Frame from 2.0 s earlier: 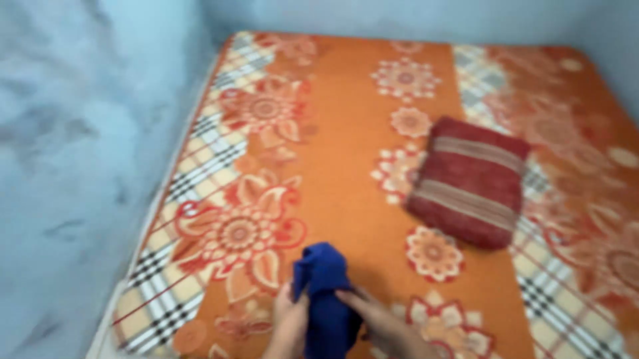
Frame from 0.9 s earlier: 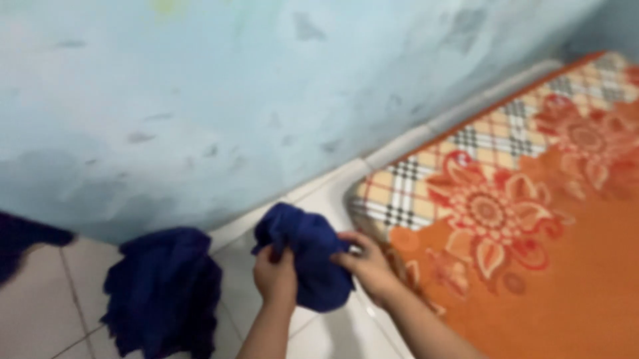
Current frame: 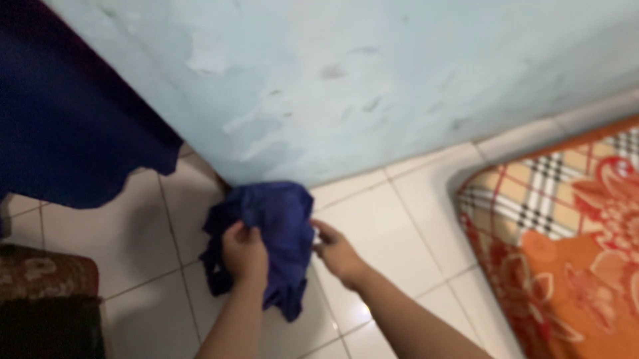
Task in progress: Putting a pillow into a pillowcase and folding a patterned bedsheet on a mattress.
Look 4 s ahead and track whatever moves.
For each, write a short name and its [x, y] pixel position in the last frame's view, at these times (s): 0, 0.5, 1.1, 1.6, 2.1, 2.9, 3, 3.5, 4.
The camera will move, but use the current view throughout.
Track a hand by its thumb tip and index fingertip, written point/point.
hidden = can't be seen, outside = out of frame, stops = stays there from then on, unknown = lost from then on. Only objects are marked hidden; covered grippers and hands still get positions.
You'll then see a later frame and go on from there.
navy blue pillowcase: [280, 234] [278, 219] [278, 219] hidden hidden hidden hidden hidden hidden
left hand: [256, 228]/[244, 223] [300, 220]/[293, 227] [494, 271]/[490, 263] outside outside outside outside outside outside
right hand: [314, 247]/[312, 220] [353, 238]/[353, 238] [551, 309]/[546, 309] outside outside outside outside outside outside

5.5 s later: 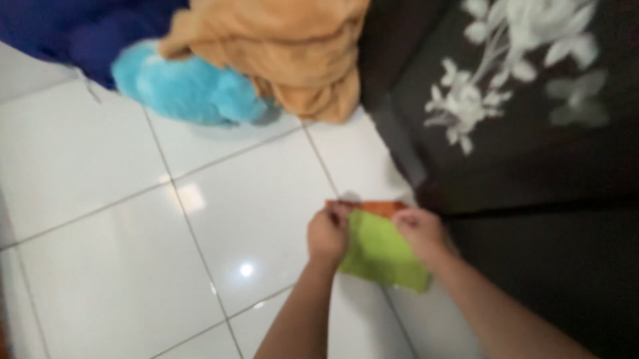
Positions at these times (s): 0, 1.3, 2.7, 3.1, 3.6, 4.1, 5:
folded green cloth: [382, 251] [353, 265] stops
orange floral pillowcase: hidden [414, 208] [394, 225] [397, 234] [392, 246] [391, 251] [351, 202]
orange floral cover with plaid end: [364, 206] [363, 214] [320, 216] [301, 223] [291, 249] [281, 261] [259, 263]
left hand: [344, 208]/[341, 215] [349, 224]/[339, 214] [307, 214]/[294, 188] [369, 247]/[374, 218] [350, 241]/[352, 203] [354, 263]/[346, 254] [345, 189]/[342, 198]
right hand: [398, 224]/[396, 221] [385, 226]/[384, 221] [401, 221]/[402, 207] [391, 226]/[395, 197] [384, 241]/[381, 243] [387, 231]/[390, 214] [363, 198]/[361, 197]

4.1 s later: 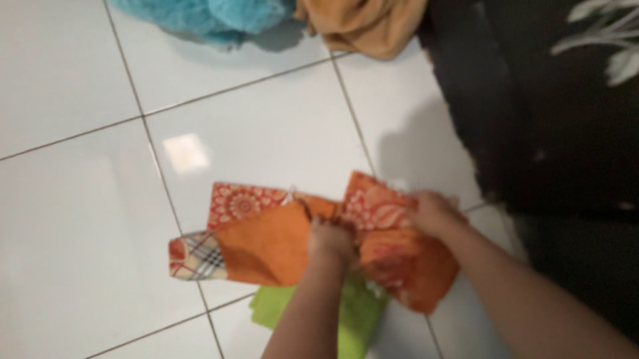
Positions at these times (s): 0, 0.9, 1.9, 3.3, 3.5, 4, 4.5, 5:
orange floral pillowcase: [404, 239] [361, 178] outside hidden hidden hidden hidden hidden
orange floral cover with plaid end: [262, 237] [221, 247] hidden hidden hidden hidden hidden hidden
left hand: [354, 248]/[347, 235] [354, 158]/[349, 169] outside unknown
right hand: [404, 213]/[411, 191] [380, 173]/[377, 171] outside unknown

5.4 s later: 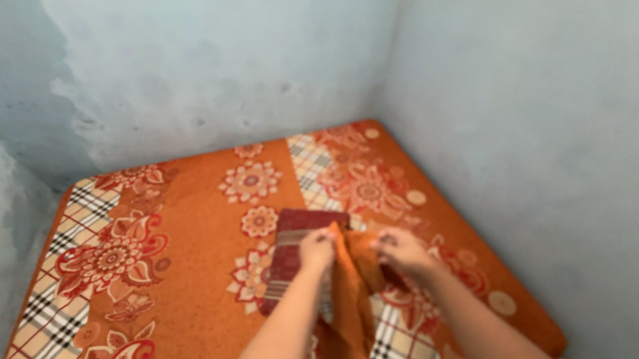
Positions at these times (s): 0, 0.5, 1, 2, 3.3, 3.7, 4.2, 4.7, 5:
orange floral pillowcase: [351, 284] [349, 281] [345, 270] [332, 267] [324, 222] [326, 259] [330, 267] [313, 267] [317, 266]
left hand: [332, 235]/[331, 232] [300, 233]/[305, 230] [299, 246]/[271, 220] [330, 241]/[316, 229] [290, 155]/[294, 141] [324, 229]/[304, 211] [319, 235]/[321, 240] [270, 214]/[277, 212] [275, 216]/[279, 217]
right hand: [372, 246]/[375, 244] [382, 235]/[381, 232] [379, 223]/[378, 222] [370, 206]/[367, 203] [353, 266]/[353, 260] [354, 220]/[352, 225] [351, 216]/[345, 213] [343, 279]/[322, 248] [344, 237]/[336, 235]

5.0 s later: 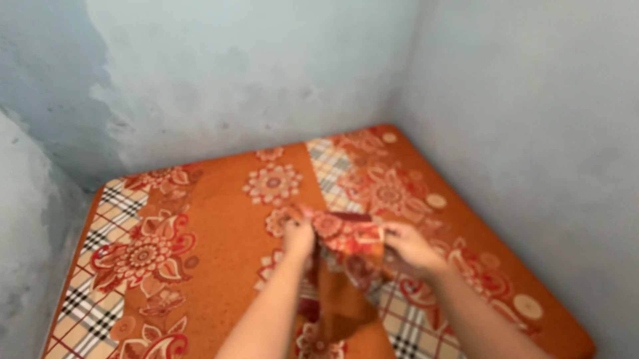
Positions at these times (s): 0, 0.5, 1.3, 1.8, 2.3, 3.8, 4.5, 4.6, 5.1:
orange floral pillowcase: [347, 264] [359, 287] [362, 261] [357, 266] [349, 254] [349, 248] [340, 261] [340, 261] [347, 256]
left hand: [306, 214]/[309, 216] [367, 242]/[356, 239] [335, 233]/[338, 222] [324, 210]/[323, 205] [291, 217]/[296, 216] [324, 210]/[327, 222] [325, 215]/[328, 230] [327, 218]/[329, 228] [344, 232]/[324, 205]
right hand: [377, 236]/[367, 234] [371, 229]/[366, 228] [389, 198]/[385, 202] [392, 229]/[388, 206] [409, 198]/[405, 193] [391, 228]/[395, 235] [378, 224]/[365, 230] [375, 220]/[364, 228] [359, 219]/[365, 200]

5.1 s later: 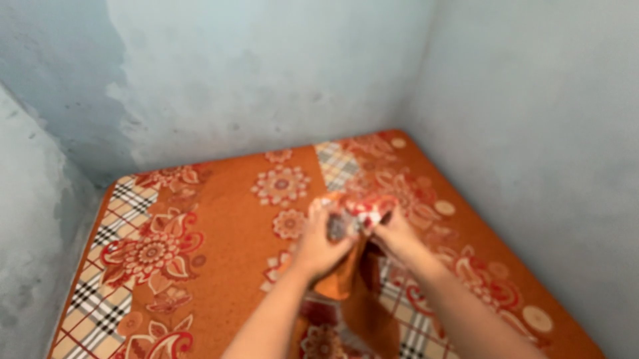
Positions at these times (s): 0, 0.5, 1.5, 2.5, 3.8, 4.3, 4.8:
orange floral pillowcase: [354, 259] [357, 268] [355, 285] [359, 292] [340, 280] [320, 319] [260, 323]
left hand: [353, 235]/[333, 208] [330, 222]/[344, 219] [327, 249]/[315, 256] [325, 270]/[321, 268] [266, 274]/[265, 256] [271, 350]/[252, 311] outside/[178, 338]
right hand: [367, 223]/[374, 204] [368, 230]/[367, 228] [391, 245]/[396, 243] [400, 228]/[396, 223] [420, 253]/[410, 243] [368, 266]/[370, 260] [308, 296]/[307, 271]

